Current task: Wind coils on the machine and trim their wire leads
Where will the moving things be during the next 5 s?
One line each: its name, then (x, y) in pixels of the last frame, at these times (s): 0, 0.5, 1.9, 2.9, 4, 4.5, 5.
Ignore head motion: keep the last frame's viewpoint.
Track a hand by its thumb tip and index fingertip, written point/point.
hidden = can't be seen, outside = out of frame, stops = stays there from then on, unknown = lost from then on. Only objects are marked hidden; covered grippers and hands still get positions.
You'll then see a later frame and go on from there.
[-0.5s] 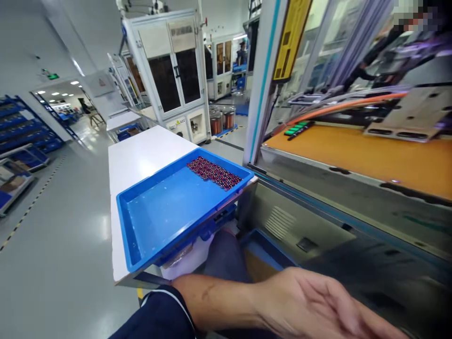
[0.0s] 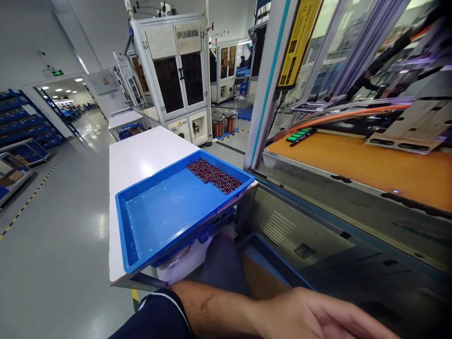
copper-wound stator with wire leads: hidden outside outside outside outside outside (345, 289)

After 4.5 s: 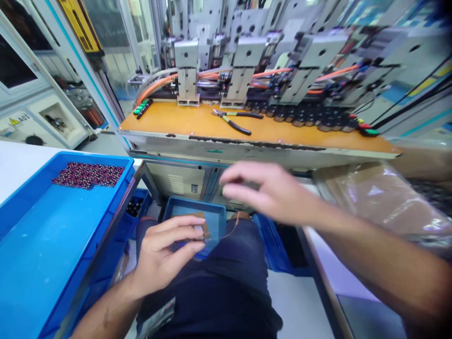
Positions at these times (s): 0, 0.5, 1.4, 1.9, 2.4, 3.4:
copper-wound stator with wire leads: (203, 232) (175, 225) (185, 222) (187, 222) (184, 223) (186, 230)
wire cutters with black and green handles: (231, 119) (229, 123) (217, 255) (219, 255) (225, 251) (221, 259)
left hand: (201, 245)/(206, 235) (177, 238)/(179, 229) (186, 235)/(189, 224) (188, 235)/(193, 224) (186, 237)/(184, 230) (185, 245)/(169, 239)
right hand: (223, 183)/(225, 186) (222, 137)/(236, 134) (227, 283)/(211, 238) (226, 279)/(208, 241) (231, 275)/(215, 235) (231, 286)/(212, 241)

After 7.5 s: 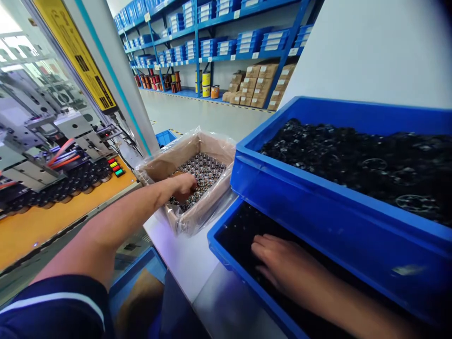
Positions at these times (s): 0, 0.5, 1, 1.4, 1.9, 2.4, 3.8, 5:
silver metal stator core: hidden hidden hidden (129, 314) outside outside outside outside
right hand: (264, 261)/(260, 267) (276, 263)/(252, 265) (255, 247)/(248, 252) (238, 243)/(233, 242) outside outside outside outside

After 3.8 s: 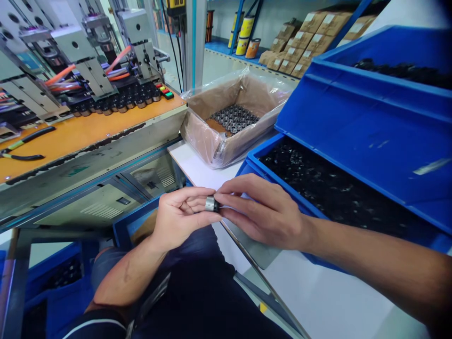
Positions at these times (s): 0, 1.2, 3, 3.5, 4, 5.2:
silver metal stator core: (210, 203) (209, 205) (189, 200) (172, 196) (187, 194) (221, 205)
black plastic stator end cap: (217, 205) (216, 205) (184, 200) hidden hidden (215, 205)
left hand: (223, 222)/(215, 192) (221, 224)/(213, 194) (203, 211)/(194, 190) (183, 208)/(179, 189) (199, 208)/(193, 183) (236, 225)/(228, 193)

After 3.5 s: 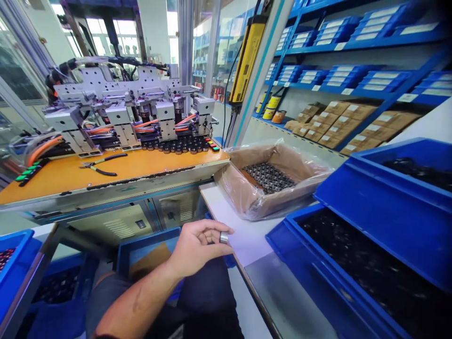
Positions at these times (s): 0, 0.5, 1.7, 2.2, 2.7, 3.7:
silver metal stator core: (224, 237) (243, 241) (277, 264) (276, 264) (276, 260) (286, 265)
black plastic stator end cap: hidden hidden (271, 262) (270, 262) (271, 258) (286, 271)
black plastic stator end cap: hidden hidden (287, 269) (284, 268) (284, 264) (285, 257)
left hand: (237, 254)/(229, 232) (256, 260)/(249, 232) (294, 292)/(287, 254) (293, 292)/(285, 254) (297, 287)/(282, 253) (277, 261)/(284, 243)

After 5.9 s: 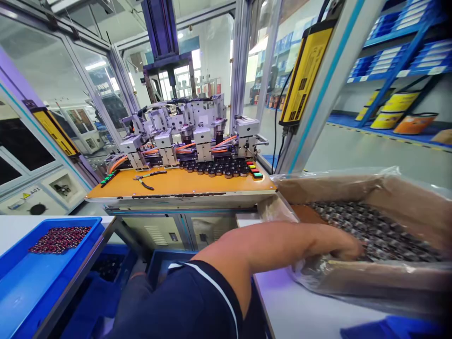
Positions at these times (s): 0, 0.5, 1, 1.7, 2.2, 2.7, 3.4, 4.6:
silver metal stator core: hidden hidden hidden (272, 291) outside outside outside outside

